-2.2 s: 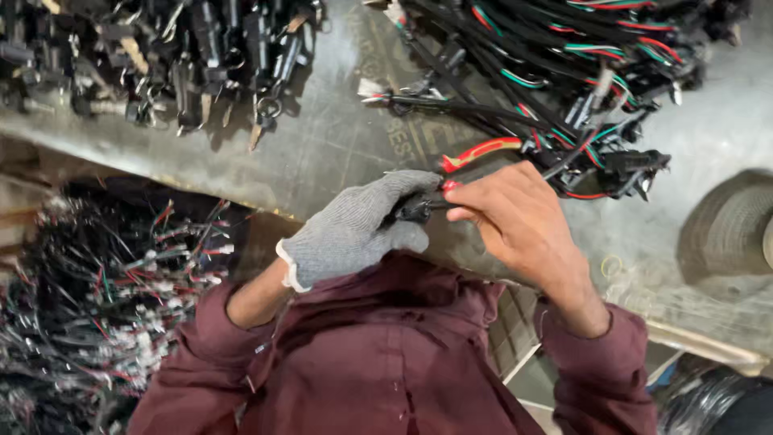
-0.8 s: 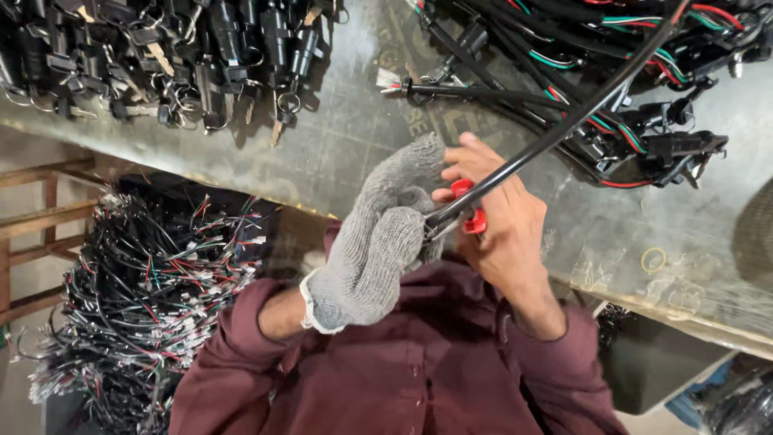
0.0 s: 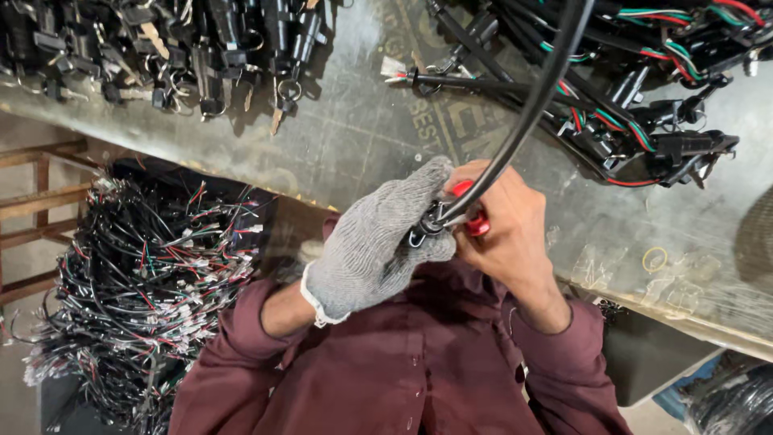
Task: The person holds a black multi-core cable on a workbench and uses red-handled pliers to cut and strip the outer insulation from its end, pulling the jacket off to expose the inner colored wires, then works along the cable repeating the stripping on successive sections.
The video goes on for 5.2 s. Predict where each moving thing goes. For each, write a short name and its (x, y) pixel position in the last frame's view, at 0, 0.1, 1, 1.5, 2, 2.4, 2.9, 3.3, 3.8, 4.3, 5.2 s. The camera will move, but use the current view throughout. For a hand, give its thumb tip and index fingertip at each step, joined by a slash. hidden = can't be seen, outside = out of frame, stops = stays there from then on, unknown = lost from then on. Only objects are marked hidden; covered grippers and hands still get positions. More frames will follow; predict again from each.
red-handled pliers: (471, 210) (474, 214) (470, 226) (472, 223) (481, 150) stops
black cable with key switch: (517, 139) (528, 134) (563, 236) (507, 155) hidden hidden hidden hidden hidden hidden hidden
black cable with key switch: hidden hidden hidden hidden (626, 90) outside (662, 63) (582, 131) (582, 150) (591, 184) outside
left hand: (447, 249)/(441, 165) (445, 246)/(439, 170) (453, 307)/(487, 226) (424, 245)/(427, 197) unknown
right hand: (455, 218)/(455, 189) (452, 204)/(464, 191) (429, 221)/(461, 217) (444, 220)/(469, 209) (559, 115)/(583, 89) outside (747, 52)/(733, 20) (652, 150)/(569, 155) (555, 224)/(535, 213) (686, 202)/(635, 166) (561, 145)/(521, 121)

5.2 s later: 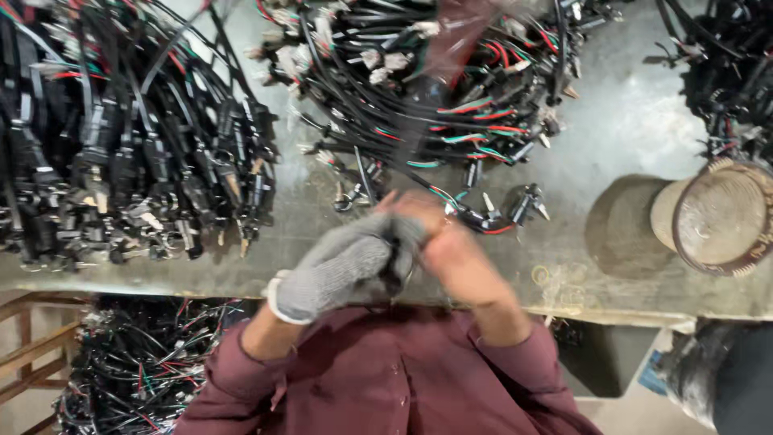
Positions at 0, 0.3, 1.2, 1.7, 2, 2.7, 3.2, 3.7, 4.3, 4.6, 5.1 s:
red-handled pliers: (393, 234) (393, 234) (393, 234) (393, 234) (393, 234) (393, 234) (388, 240) (422, 247) (419, 254) (428, 264) (422, 278)
black cable with key switch: (408, 151) (321, 228) (367, 229) (344, 237) (343, 294) (319, 213) (367, 205) (439, 217) (419, 212) (442, 212) (436, 210)
black cable with key switch: (365, 181) (365, 181) (365, 181) (365, 181) (365, 181) (412, 186) (407, 200) stops
left hand: (383, 259)/(407, 253) (397, 244)/(395, 222) (410, 298)/(404, 256) (405, 316)/(417, 282) (397, 324)/(398, 317) (338, 261)/(340, 237) (358, 269)/(360, 244) (388, 266)/(387, 218) (404, 294)/(381, 231) (395, 292)/(382, 241) (396, 287)/(386, 242)
right hand: (436, 225)/(411, 211) (410, 256)/(411, 220) (421, 285)/(416, 260) (407, 299)/(383, 270) (400, 315)/(373, 296) (433, 204)/(436, 189) (380, 264)/(387, 224) (412, 250)/(410, 236) (409, 257)/(418, 241) (415, 261)/(430, 251) (403, 282)/(419, 263)

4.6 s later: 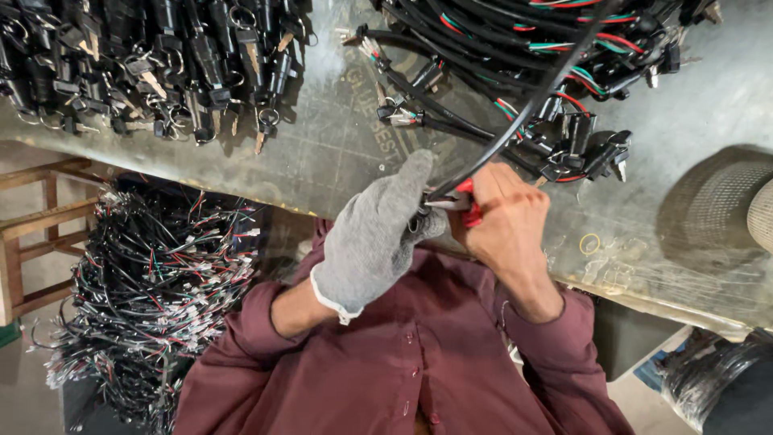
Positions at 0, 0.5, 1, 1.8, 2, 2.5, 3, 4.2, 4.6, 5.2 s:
red-handled pliers: (466, 203) (454, 218) (461, 214) (457, 192) (456, 187) (474, 210) (432, 166) (430, 160) stops
black cable with key switch: (501, 140) (494, 137) (505, 186) (516, 188) (480, 129) (518, 196) (225, 99) hidden hidden hidden
black cable with key switch: (457, 122) (457, 122) (457, 122) (457, 122) (457, 122) (457, 122) (457, 122) (433, 221) (392, 172) (544, 295)
left hand: (421, 227)/(420, 162) (422, 221)/(424, 165) (434, 261)/(453, 194) (445, 247)/(461, 178) (429, 212)/(425, 153) (445, 260)/(462, 185) (275, 118)/(222, 44) (454, 231)/(466, 222) (359, 173)/(389, 163) (502, 311)/(509, 289)
right hand: (449, 199)/(471, 189) (429, 219)/(453, 201) (405, 204)/(434, 197) (419, 178)/(455, 177) (436, 198)/(456, 176) (424, 201)/(454, 191) (422, 180)/(462, 137) (447, 277)/(415, 276) (424, 231)/(428, 217) outside/(692, 339)

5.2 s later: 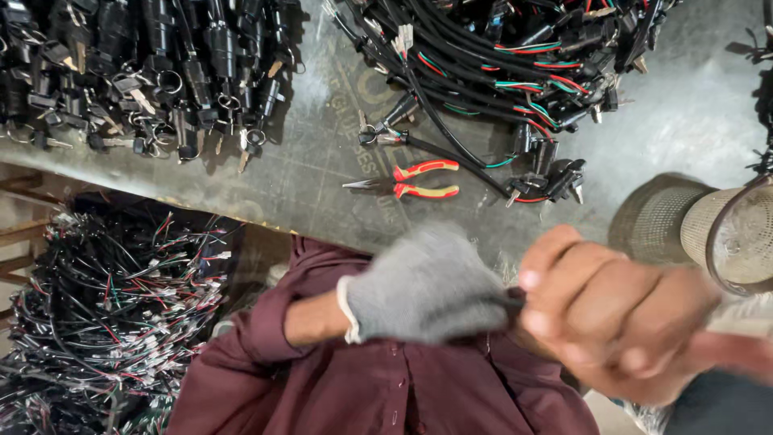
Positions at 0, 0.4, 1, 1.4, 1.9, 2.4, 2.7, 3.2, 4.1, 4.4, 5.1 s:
red-handled pliers: (408, 181) (408, 181) (408, 181) (408, 181) (408, 181) (408, 181) (431, 182) (465, 184) (441, 208) (444, 215) (440, 219)
black cable with key switch: (517, 302) (393, 158) (346, 184) (376, 160) (439, 154) (393, 206) (411, 120) (469, 147) (467, 154) (471, 159) (474, 196)
left hand: (479, 320)/(485, 299) (397, 189)/(412, 167) (421, 210)/(409, 174) (430, 213)/(434, 177) (438, 231)/(459, 181) (420, 236)/(424, 222) (402, 184)/(414, 151) (392, 202)/(409, 180) (414, 234)/(409, 167) (395, 240)/(402, 181) (409, 257)/(428, 200)
right hand: (760, 351)/(643, 333) (428, 204)/(421, 175) (445, 212)/(435, 175) (440, 211)/(442, 184) (435, 219)/(426, 217) (420, 242)/(396, 229) (422, 192)/(433, 162) (444, 189)/(445, 180) (423, 214)/(433, 190) (420, 220)/(445, 211) (409, 225)/(417, 209)

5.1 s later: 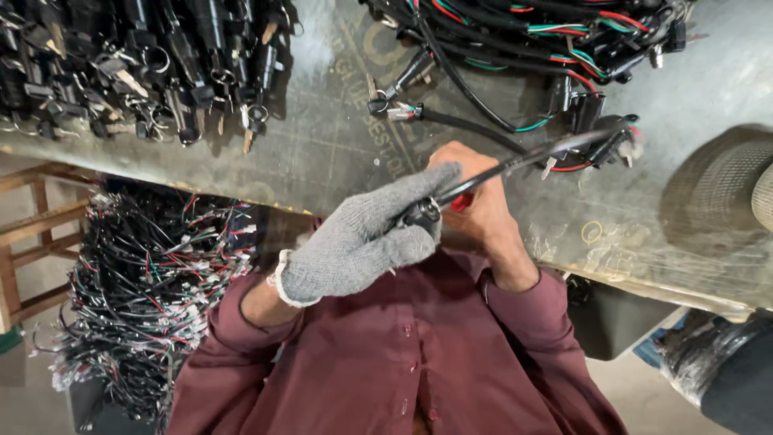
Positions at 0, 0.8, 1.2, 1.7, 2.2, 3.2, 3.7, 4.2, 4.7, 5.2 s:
red-handled pliers: (460, 199) (442, 158) stops
black cable with key switch: (498, 139) (508, 138) (619, 196) (454, 282) (381, 221) (525, 229) (345, 127) (334, 162) (423, 124) (359, 208)
left hand: (427, 241)/(447, 177) (357, 147)/(314, 92) (489, 252)/(501, 178) (440, 231)/(453, 187) (339, 142)/(379, 143) (457, 239)/(463, 206) (403, 146)/(397, 122) (420, 211)/(411, 131) (435, 221)/(431, 153) (416, 262)/(428, 229)
right hand: (429, 198)/(437, 181) (522, 149)/(534, 139) (622, 222)/(585, 205) (427, 304)/(418, 283) (416, 236)/(421, 250) outside/(727, 271) (429, 177)/(439, 146) (445, 196)/(438, 165) (448, 211)/(434, 199) (434, 253)/(394, 195)

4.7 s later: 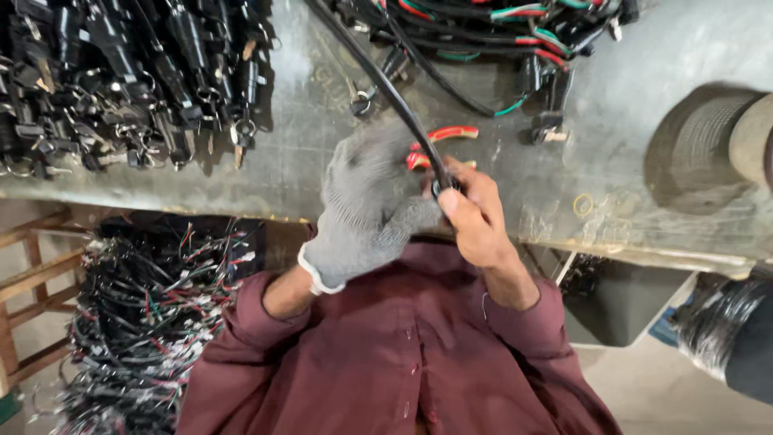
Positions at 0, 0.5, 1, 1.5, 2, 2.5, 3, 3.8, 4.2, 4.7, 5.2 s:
red-handled pliers: (428, 149) (428, 149) (428, 149) (498, 144) (442, 172) (446, 183) (432, 199) (433, 192) (445, 195) (426, 158) (453, 147)
black cable with key switch: (405, 115) (353, 204) (376, 79) (454, 99) (461, 115) (469, 118) (471, 115) (471, 121) (491, 177) (191, 108) hidden
black cable with key switch: (461, 97) (461, 97) (461, 97) (461, 97) (461, 97) (461, 97) (461, 97) (461, 97) (461, 97) (461, 97) (595, 95)
left hand: (429, 206)/(416, 141) (416, 249)/(424, 215) (404, 153)/(411, 119) (399, 182)/(415, 150) (404, 214)/(394, 150) (408, 208)/(394, 137) (393, 201)/(394, 143) (400, 201)/(391, 137) (411, 240)/(428, 167) (258, 129)/(201, 40) (472, 209)/(462, 119)
right hand: (441, 200)/(426, 192) (432, 240)/(386, 192) (418, 176)/(437, 125) (447, 164)/(448, 141) (412, 168)/(439, 158) (418, 180)/(439, 171) (409, 208)/(433, 185) (418, 199)/(434, 182) (403, 188)/(429, 183) (405, 177)/(437, 132) (582, 139)/(553, 126)

